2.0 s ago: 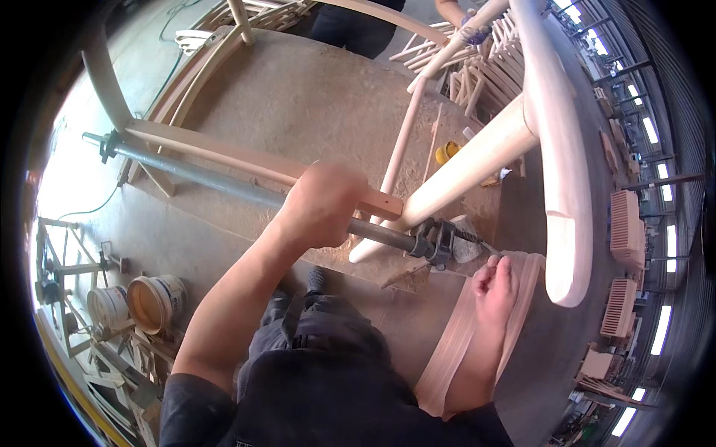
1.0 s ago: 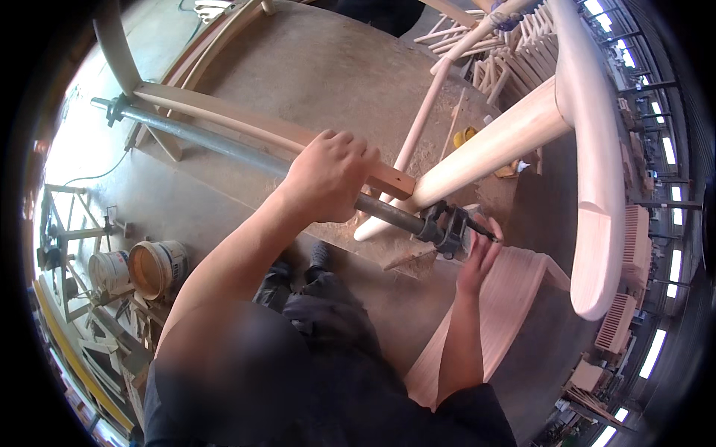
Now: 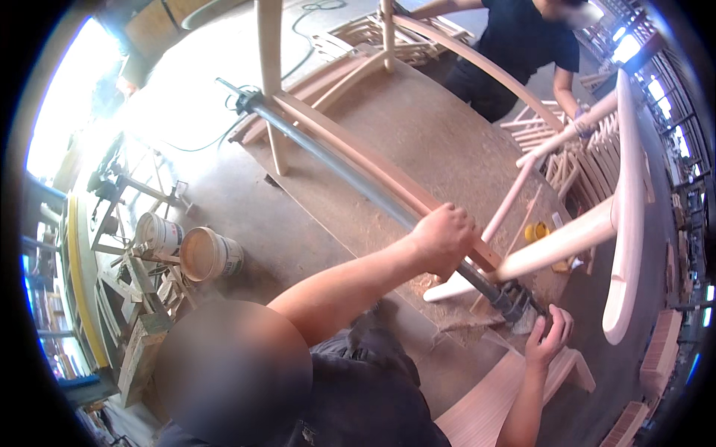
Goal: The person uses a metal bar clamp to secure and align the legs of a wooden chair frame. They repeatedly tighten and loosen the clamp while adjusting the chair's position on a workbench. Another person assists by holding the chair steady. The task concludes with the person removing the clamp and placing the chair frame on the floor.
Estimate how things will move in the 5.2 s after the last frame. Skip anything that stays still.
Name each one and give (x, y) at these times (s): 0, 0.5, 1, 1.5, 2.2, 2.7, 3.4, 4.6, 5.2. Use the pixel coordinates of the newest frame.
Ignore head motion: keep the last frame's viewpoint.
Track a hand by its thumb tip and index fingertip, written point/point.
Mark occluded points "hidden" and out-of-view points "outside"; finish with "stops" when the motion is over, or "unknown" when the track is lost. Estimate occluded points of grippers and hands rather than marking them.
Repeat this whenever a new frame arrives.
metal bar clamp: (386, 203) (386, 210) (377, 196) (369, 198) (384, 206) (376, 197) (393, 211) (367, 200) (401, 221)
wooden chair frame: (481, 253) (485, 258) (388, 170) (402, 185) (498, 258) (491, 253) (503, 247) (334, 110) (324, 106)
left hand: (455, 256)/(464, 241) (466, 257)/(477, 246) (462, 257)/(474, 240) (470, 257)/(483, 240) (458, 258)/(472, 238) (450, 251)/(464, 232) (481, 256)/(491, 240) (313, 37)/(316, 41) (311, 28)/(313, 33)
right hand: (546, 317)/(554, 308) (555, 275)/(547, 287) (539, 304)/(554, 285) (528, 309)/(533, 303) (523, 327)/(547, 321) (537, 316)/(543, 306) (579, 288)/(574, 287) (581, 308)/(589, 307) (564, 292)/(567, 290)

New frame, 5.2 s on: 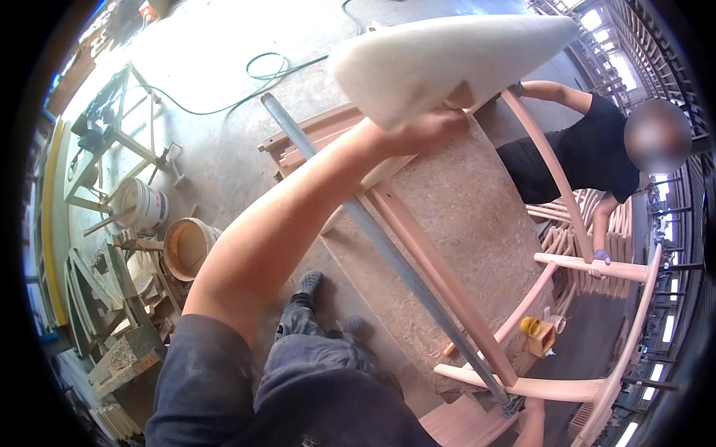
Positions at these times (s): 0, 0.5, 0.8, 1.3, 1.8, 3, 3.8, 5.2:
metal bar clamp: (408, 276) (408, 275) (397, 249) (416, 289) (423, 298) (484, 330) (484, 330) (451, 347)
wooden chair frame: (487, 341) (507, 380) (501, 374) (505, 371) (509, 373) (559, 401) (508, 321) (504, 366)
left hand: (467, 121)/(456, 116) (438, 107)/(422, 91) (486, 350)/(509, 305) (468, 360)/(490, 342) (473, 364)/(494, 349) (576, 150)/(574, 96) (477, 182)/(449, 131) (467, 372)/(500, 343)
right hand: (528, 382)/(529, 378) (524, 377)/(524, 372) (528, 381)/(524, 380) (496, 413)/(521, 399) (519, 408)/(520, 401) outside/(600, 438) (587, 425)/(608, 408) (516, 410)/(515, 398)

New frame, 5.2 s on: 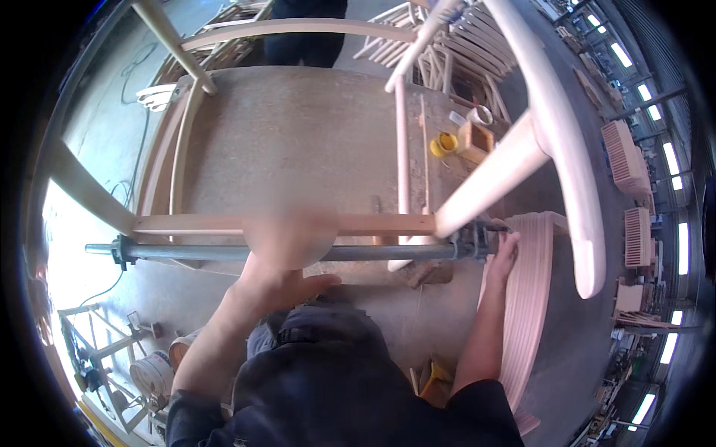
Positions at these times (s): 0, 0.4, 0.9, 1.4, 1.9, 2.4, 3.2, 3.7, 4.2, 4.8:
metal bar clamp: (330, 254) (360, 255) (360, 256) (284, 254) (289, 256) (284, 253) (270, 245) (272, 250) (267, 238) (285, 256)
wooden chair frame: (386, 225) (397, 226) (393, 225) (404, 226) (404, 227) (406, 223) (391, 221) (390, 225) (402, 231) (396, 230)
left hand: (328, 273)/(321, 217) (350, 259)/(356, 218) (345, 248)/(351, 215) (357, 246)/(359, 222) (359, 245)/(361, 223) (357, 244)/(360, 221) (349, 249)/(349, 215) (350, 249)/(354, 223) (373, 243)/(371, 226) (352, 249)/(359, 221)
right hand: (515, 236)/(503, 224) (496, 234)/(501, 219) (492, 221)/(482, 228) (492, 230)/(490, 232) (514, 230)/(495, 229) (483, 237)/(490, 230) (493, 235)/(489, 223) (502, 228)/(496, 215) (488, 221)/(484, 222) (495, 193)/(500, 203)

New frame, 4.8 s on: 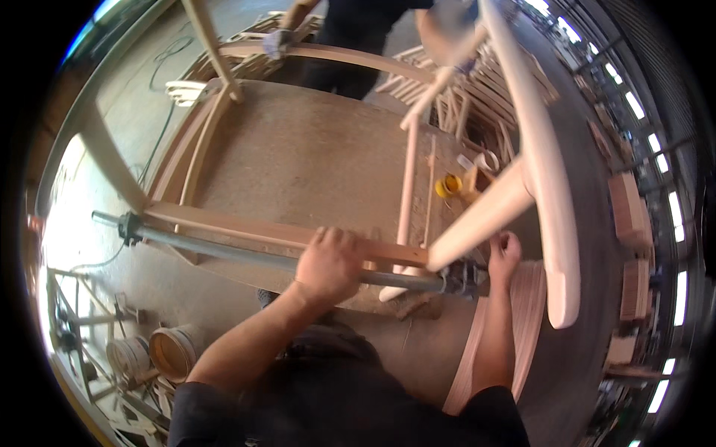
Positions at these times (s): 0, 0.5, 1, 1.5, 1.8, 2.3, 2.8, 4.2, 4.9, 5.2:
metal bar clamp: (285, 263) (351, 265) (366, 273) (320, 272) (312, 267) (304, 263) (302, 260) (346, 266) (339, 266) (335, 267)
wooden chair frame: (394, 254) (362, 232) (359, 231) (276, 228) (380, 241) (392, 245) (385, 239) (363, 235) (357, 236) (353, 235)
mallet with wooden handle: (425, 302) (425, 302) (425, 302) (425, 302) (425, 302) (425, 302) (425, 302) (451, 329) (446, 323) (418, 316)
left hand: (350, 265)/(360, 240) (339, 256)/(359, 229) (341, 260)/(361, 231) (360, 260)/(373, 241) (367, 264)/(379, 245) (365, 272)/(375, 250) (366, 270)/(372, 244) (329, 263)/(335, 236) (326, 261)/(329, 237) (320, 260)/(323, 239)
right hand: (493, 232)/(497, 242) (506, 214)/(488, 228) (511, 252)/(495, 254) (519, 266)/(503, 279) (509, 283)/(493, 289) (511, 253)/(499, 265) (518, 275)/(505, 270) (440, 321)/(440, 326) (441, 315)/(441, 321) (408, 317)/(410, 319)

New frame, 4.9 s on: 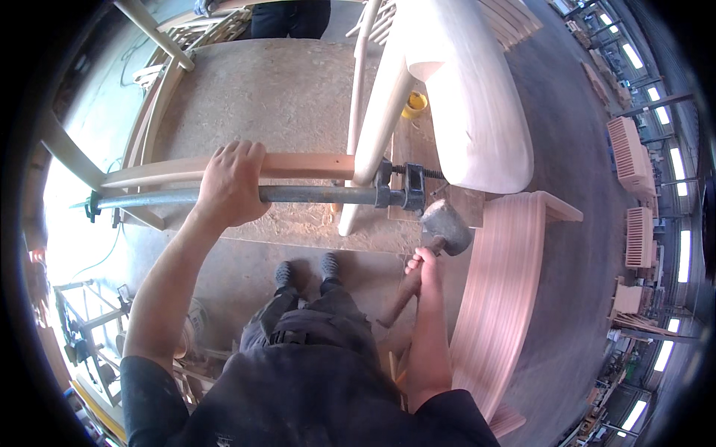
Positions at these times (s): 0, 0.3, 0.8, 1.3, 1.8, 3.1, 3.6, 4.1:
metal bar clamp: (274, 193) (271, 195) (270, 193) (248, 191) (239, 192) (249, 198) (249, 201) (232, 199)
wooden chair frame: (311, 167) (307, 167) (310, 165) (339, 164) (236, 165) (309, 160) stops
mallet with wooden handle: (426, 257) (392, 250) (439, 220) (424, 228) stops
left hand: (261, 190)/(258, 163) (256, 191)/(253, 166) (260, 190)/(257, 165) (317, 190)/(318, 160) (320, 182)/(323, 166) (317, 190)/(327, 157) (318, 185)/(326, 153) (334, 177)/(339, 163)
right hand: (419, 248)/(420, 254) (379, 251)/(382, 254) (437, 203)/(443, 209) (431, 200)/(435, 189) (435, 165)/(439, 162) (442, 165)/(405, 184) (447, 186)/(441, 181) (445, 179)/(442, 171)

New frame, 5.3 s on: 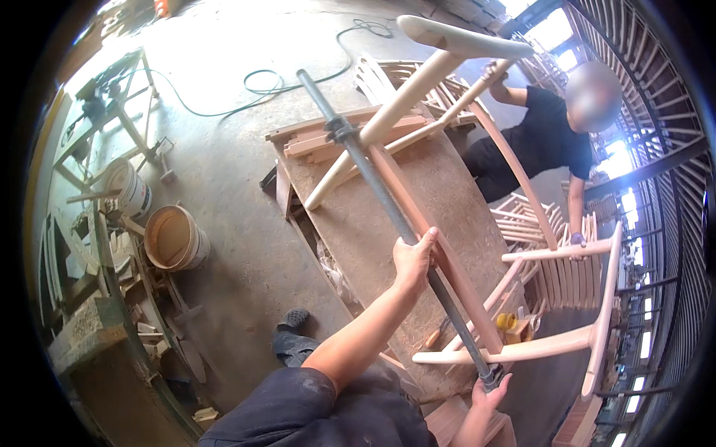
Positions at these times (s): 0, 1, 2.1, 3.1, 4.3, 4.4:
metal bar clamp: (403, 227) (446, 307) (445, 306) (459, 319) (432, 305) (432, 305)
left hand: (435, 230)/(425, 242) (411, 202)/(406, 220) (421, 215)/(408, 218) (436, 226)/(425, 239) (442, 245)/(430, 254) (442, 246)/(430, 254)
right hand: (510, 374)/(504, 366) (505, 377)/(505, 371) (499, 377)/(511, 368) (502, 383)/(519, 383) (513, 367)/(518, 365) (509, 369)/(511, 368)

